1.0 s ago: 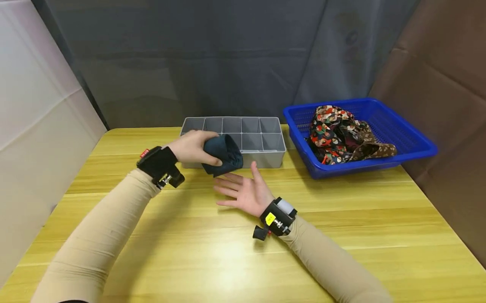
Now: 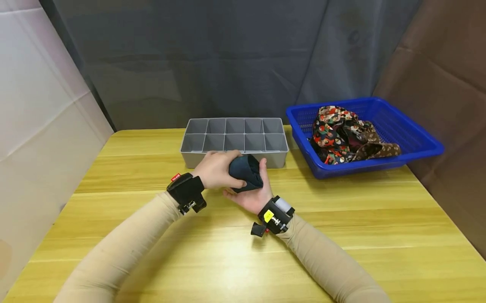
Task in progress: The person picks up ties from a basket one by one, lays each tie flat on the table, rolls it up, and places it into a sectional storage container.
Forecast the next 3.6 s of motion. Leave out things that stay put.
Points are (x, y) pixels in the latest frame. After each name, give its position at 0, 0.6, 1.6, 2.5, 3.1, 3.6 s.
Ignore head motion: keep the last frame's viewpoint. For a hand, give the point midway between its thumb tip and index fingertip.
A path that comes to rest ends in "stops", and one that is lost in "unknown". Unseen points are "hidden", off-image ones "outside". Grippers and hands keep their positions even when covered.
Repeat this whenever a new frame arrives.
rolled dark teal tie: (245, 173) (198, 129) (199, 144) (201, 147) (200, 151) hidden
left hand: (249, 171) (203, 131) (204, 143) (210, 145) (222, 155) unknown
right hand: (254, 160) (244, 154) (252, 160) stops

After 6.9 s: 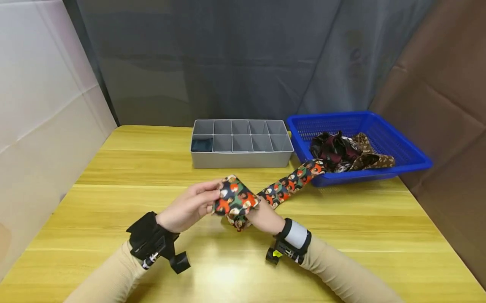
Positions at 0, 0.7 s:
colorful face-print tie: (254, 199) (290, 162)
left hand: (232, 187) (248, 207)
right hand: (237, 198) (282, 154)

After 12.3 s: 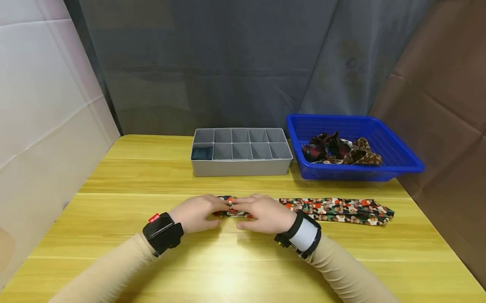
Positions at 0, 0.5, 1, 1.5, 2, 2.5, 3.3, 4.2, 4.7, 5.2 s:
colorful face-print tie: (302, 206) (302, 207) (302, 206) (286, 204) (294, 203) (300, 204) (280, 202) (286, 198) stops
left hand: (231, 215) (227, 205) (222, 208) (212, 200) (237, 205) (247, 214) (218, 206) (242, 204) (249, 210) (231, 206)
right hand: (240, 215) (239, 220) (240, 220) (226, 219) (247, 217) (252, 215) (235, 215) (252, 214) (254, 213) (249, 213)

